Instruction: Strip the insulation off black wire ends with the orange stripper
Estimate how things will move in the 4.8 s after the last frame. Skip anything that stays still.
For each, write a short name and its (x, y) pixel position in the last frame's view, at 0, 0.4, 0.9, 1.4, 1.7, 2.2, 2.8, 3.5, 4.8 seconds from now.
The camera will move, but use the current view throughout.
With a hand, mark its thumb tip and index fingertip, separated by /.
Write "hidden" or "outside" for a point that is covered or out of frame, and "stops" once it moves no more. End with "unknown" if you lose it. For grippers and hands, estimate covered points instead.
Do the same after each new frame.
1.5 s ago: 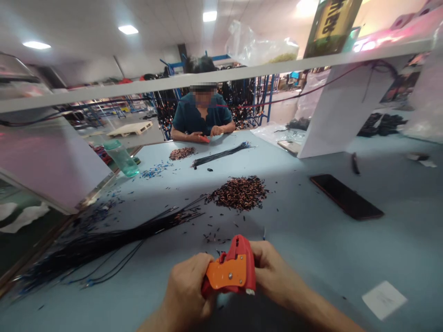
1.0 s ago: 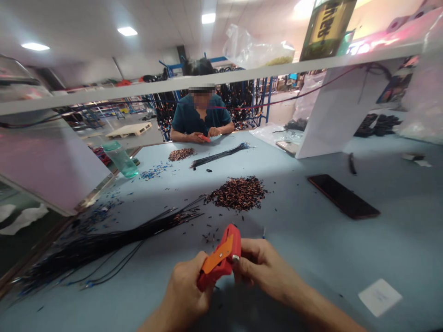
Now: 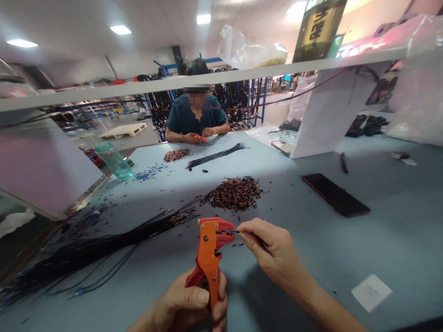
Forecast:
orange and red wire stripper: (209, 257) (210, 260) (208, 261) (207, 263) (207, 263) (208, 263) (210, 264) (210, 262) (198, 245)
black wire: (249, 234) (249, 239) (250, 241) (250, 242) (250, 242) (250, 241) (252, 244) (251, 241) (251, 230)
left hand: (208, 299)/(222, 296) (208, 303)/(221, 300) (213, 305)/(220, 304) (214, 303)/(216, 310) (216, 300)/(215, 309) (217, 301)/(213, 310) (222, 305)/(212, 309) (220, 302)/(215, 304) (208, 270)/(207, 280)
right hand: (242, 233)/(236, 238) (241, 237)/(235, 242) (242, 239)/(235, 247) (243, 240)/(236, 248) (243, 240)/(237, 248) (243, 240)/(239, 250) (246, 241)/(242, 252) (245, 240)/(243, 250) (255, 228)/(252, 239)

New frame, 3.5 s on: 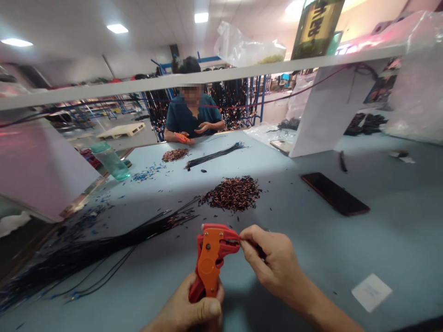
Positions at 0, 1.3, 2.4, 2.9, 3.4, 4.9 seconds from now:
orange and red wire stripper: (209, 264) (197, 247) (210, 271) (192, 256) (207, 277) (230, 289)
black wire: (251, 243) (250, 231) (252, 235) (238, 245) (239, 250) (255, 239)
left hand: (219, 305)/(214, 306) (206, 273)/(206, 283) (216, 328)/(225, 313) (209, 289)/(216, 273) (214, 285)/(215, 274) (206, 282)/(213, 273)
right hand: (244, 241)/(242, 251) (254, 229)/(251, 240) (249, 233)/(245, 243) (236, 244)/(232, 253) (229, 253)/(233, 259) (230, 280)/(237, 283)

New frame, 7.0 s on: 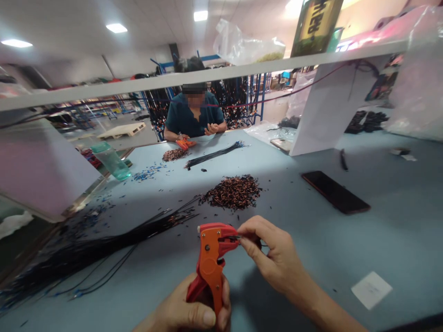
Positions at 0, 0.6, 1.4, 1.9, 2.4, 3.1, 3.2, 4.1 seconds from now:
orange and red wire stripper: (210, 265) (209, 264) (209, 265) (210, 267) (209, 260) (197, 246) (200, 248) (207, 262)
black wire: (249, 240) (249, 241) (251, 243) (253, 246) (250, 242) (244, 233) (246, 237) (240, 249)
left hand: (215, 321)/(225, 304) (218, 314)/(219, 307) (220, 312)/(215, 309) (223, 311)/(215, 317) (220, 297)/(213, 302) (203, 281)/(218, 271) (206, 287)/(221, 277) (216, 314)/(229, 292)
right hand: (244, 237)/(239, 242) (242, 240)/(241, 246) (244, 241)/(242, 253) (247, 244)/(244, 256) (244, 239)/(241, 250) (243, 235)/(239, 238) (242, 237)/(240, 245) (235, 249)/(227, 256)

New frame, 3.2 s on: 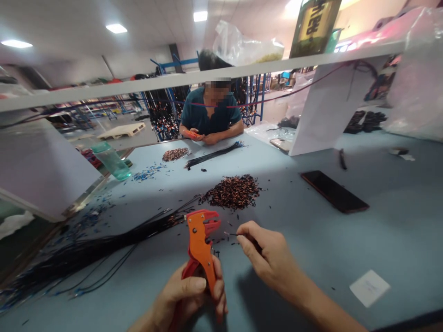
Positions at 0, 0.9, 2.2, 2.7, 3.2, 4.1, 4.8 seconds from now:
orange and red wire stripper: (200, 247) (207, 261) (228, 277) (225, 277) (213, 257) (208, 256) (210, 262)
black wire: (245, 236) (240, 248) hidden hidden hidden (250, 232) (249, 242)
left hand: (206, 285)/(220, 276) (216, 312)/(229, 290) (211, 280)/(213, 258) (213, 277)/(213, 276) (211, 270)/(204, 283) (204, 302)/(221, 300) (208, 313)/(223, 306)
right hand: (241, 236)/(239, 244) (235, 248)/(226, 255) (224, 268)/(233, 279) (221, 269)/(234, 282) (226, 263)/(225, 271) (246, 232)/(241, 237) (243, 240)/(239, 246)

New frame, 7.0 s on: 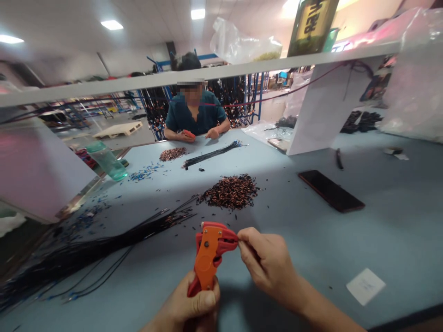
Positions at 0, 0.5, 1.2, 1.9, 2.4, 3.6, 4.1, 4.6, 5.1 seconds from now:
orange and red wire stripper: (206, 260) (201, 256) (199, 250) (190, 262) (194, 272) (232, 285) (231, 283) (231, 284) (226, 281)
black wire: (247, 243) (247, 236) (245, 236) (234, 244) (234, 254) hidden hidden hidden hidden
left hand: (215, 293)/(209, 308) (206, 283)/(203, 298) (205, 285)/(218, 281) (209, 289)/(212, 277) (215, 293)/(218, 281) (209, 286)/(215, 264) (209, 286)/(215, 262) (209, 288)/(215, 265) (213, 285)/(210, 296)
right hand: (243, 241)/(239, 252) (247, 235)/(242, 243) (243, 236)/(238, 243) (230, 247)/(227, 248) (230, 255)/(234, 268) (230, 274)/(239, 275) (232, 275)/(239, 279) (235, 279)/(239, 284) (228, 281)/(231, 287)

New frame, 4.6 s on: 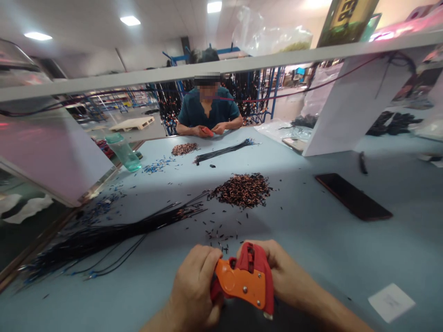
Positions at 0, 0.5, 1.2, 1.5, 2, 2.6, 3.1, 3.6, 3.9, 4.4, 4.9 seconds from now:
orange and red wire stripper: (241, 280) (236, 277) (202, 235) (196, 238) (218, 255) (219, 260) (219, 266) (218, 264) (218, 263) (220, 265) (215, 254)
black wire: hidden hidden (249, 239) (253, 235) (258, 231) (260, 239) (261, 241) (262, 242) (261, 241) (262, 244) (258, 239)
left hand: (218, 282)/(225, 260) (223, 279)/(220, 289) (205, 258)/(219, 268) (192, 251)/(210, 271) (210, 286)/(234, 301) (214, 304)/(237, 306) (223, 308)/(234, 309) (226, 300)/(228, 311) (226, 297)/(223, 312) (230, 298)/(221, 313) (223, 281)/(214, 295)
right hand: (246, 276)/(251, 281) (239, 277)/(243, 283) (246, 241)/(245, 246) (253, 236)/(251, 243) (256, 230)/(253, 237) (252, 238)/(249, 247) (254, 240)/(252, 251) (254, 240)/(250, 249) (253, 240)/(249, 250) (254, 241)/(251, 252) (255, 237)/(251, 247)

